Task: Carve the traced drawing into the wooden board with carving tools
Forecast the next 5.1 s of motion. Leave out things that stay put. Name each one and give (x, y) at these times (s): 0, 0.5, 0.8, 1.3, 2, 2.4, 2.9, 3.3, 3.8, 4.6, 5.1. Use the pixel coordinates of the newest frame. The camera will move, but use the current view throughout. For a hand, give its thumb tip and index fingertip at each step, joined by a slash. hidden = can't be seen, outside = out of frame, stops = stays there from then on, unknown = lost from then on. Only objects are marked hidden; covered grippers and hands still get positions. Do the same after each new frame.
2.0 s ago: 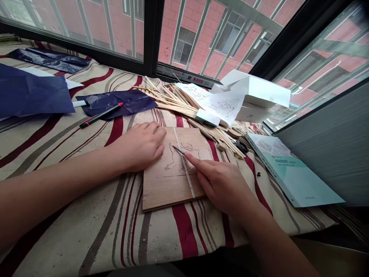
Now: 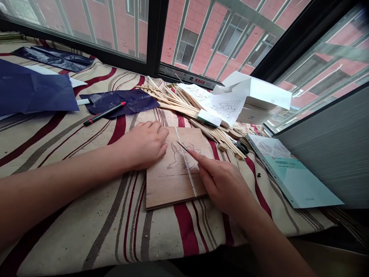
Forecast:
pointed carving knife: (186, 149) (184, 154) (183, 153) (183, 155) (182, 152) (184, 153) (183, 153) (182, 150) (184, 154) (184, 156) (182, 157)
right hand: (200, 167)/(186, 150) (199, 173)/(184, 154) (199, 175)/(183, 154) (198, 174)/(183, 153) (198, 172)/(183, 152) (199, 170)/(184, 152) (199, 171)/(182, 151) (200, 170)/(184, 151) (200, 171)/(184, 153) (198, 180)/(184, 157) (195, 181)/(182, 157)

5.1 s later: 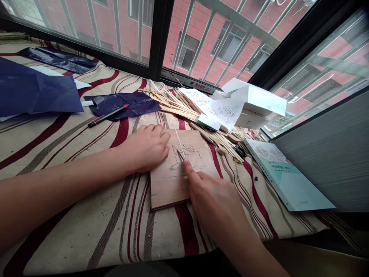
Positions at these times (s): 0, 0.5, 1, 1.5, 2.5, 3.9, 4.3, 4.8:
right hand: (196, 183)/(183, 160) (195, 182)/(183, 160) (194, 182)/(183, 160) (196, 181)/(183, 157) (199, 174)/(185, 155) (196, 179)/(183, 157) (196, 181)/(184, 159) (197, 185)/(184, 160)

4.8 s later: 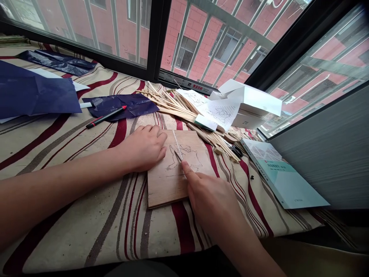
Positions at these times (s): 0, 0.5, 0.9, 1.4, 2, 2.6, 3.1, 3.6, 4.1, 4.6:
pointed carving knife: (180, 160) (179, 156) (181, 156) (196, 138) (198, 129) hidden hidden hidden hidden hidden
wooden-handled flat chisel: hidden hidden hidden hidden hidden (205, 133) (226, 122) (176, 114) (175, 118) (171, 119)
left hand: (165, 146)/(161, 139) (166, 146)/(161, 139) (165, 147)/(161, 139) (168, 147)/(168, 135) (163, 147)/(168, 135) (165, 149)/(171, 140) (165, 148)/(170, 135) (167, 151)/(167, 136) (167, 150)/(167, 137) (168, 151)/(162, 145)
right hand: (194, 184)/(182, 160) (193, 181)/(180, 158) (194, 173)/(180, 155) (207, 150)/(196, 135) (203, 131)/(196, 129) (204, 134)/(197, 128) (221, 125)/(219, 126) (167, 97)/(169, 102) (163, 96)/(162, 105) (158, 97)/(161, 108)

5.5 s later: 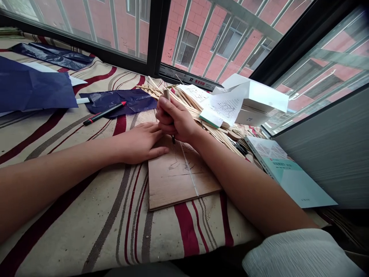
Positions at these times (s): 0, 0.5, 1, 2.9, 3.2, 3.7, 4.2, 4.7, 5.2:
wooden-handled flat chisel: (170, 116) (178, 120) (179, 124) (179, 119) (178, 118) (182, 115) (173, 118) (159, 126) (168, 118)
left hand: (168, 150)/(165, 139) (169, 149)/(168, 130) (169, 150)/(169, 129) (168, 148)/(165, 129) (169, 148)/(166, 130) (168, 148)/(165, 130) (169, 150)/(166, 139) (168, 149)/(167, 146) (169, 148)/(168, 137)
right hand: (152, 96)/(163, 110) (172, 93)/(176, 109) (179, 101)/(181, 111) (171, 89)/(175, 106) (172, 90)/(178, 108) (177, 85)/(183, 108) (157, 91)/(171, 112) (137, 110)/(157, 127) (152, 92)/(164, 112)

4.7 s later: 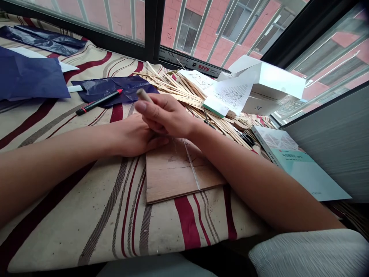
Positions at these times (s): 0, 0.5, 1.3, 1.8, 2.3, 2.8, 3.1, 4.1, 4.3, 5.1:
wooden-handled flat chisel: (156, 113) (167, 105) (170, 103) (160, 107) (171, 104) (178, 102) (169, 103) (155, 113) (158, 109) (165, 106)
left hand: (168, 140)/(168, 137) (169, 139)/(168, 128) (168, 141)/(167, 129) (168, 140)/(169, 135) (169, 139)/(167, 125) (168, 140)/(165, 125) (169, 140)/(168, 128) unknown
right hand: (130, 94)/(154, 114) (148, 74)/(162, 98) (150, 72)/(166, 99) (131, 87)/(154, 105) (154, 69)/(165, 96) (171, 58)/(177, 97) (148, 65)/(165, 100) (125, 94)/(151, 119) (130, 84)/(153, 109) (143, 78)/(159, 104)

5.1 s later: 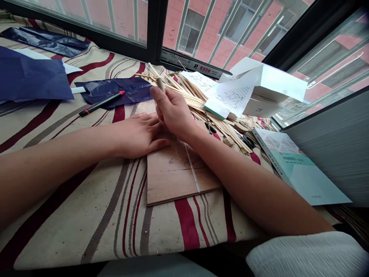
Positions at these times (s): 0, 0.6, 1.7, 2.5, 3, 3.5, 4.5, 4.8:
wooden-handled flat chisel: (166, 109) (170, 108) (173, 107) (161, 114) (175, 106) (167, 110) (173, 108) (167, 115)
left hand: (169, 142)/(168, 130) (170, 142)/(170, 130) (167, 143)/(166, 132) (170, 144)/(171, 139) (172, 142)/(170, 127) (170, 144)/(172, 133) (171, 144)/(170, 134) (170, 140)/(171, 136)
right hand: (145, 80)/(160, 106) (151, 74)/(166, 105) (151, 67)/(170, 104) (137, 97)/(162, 115) (161, 81)/(171, 104) (148, 75)/(167, 110) (151, 76)/(172, 108) (137, 92)/(165, 116)

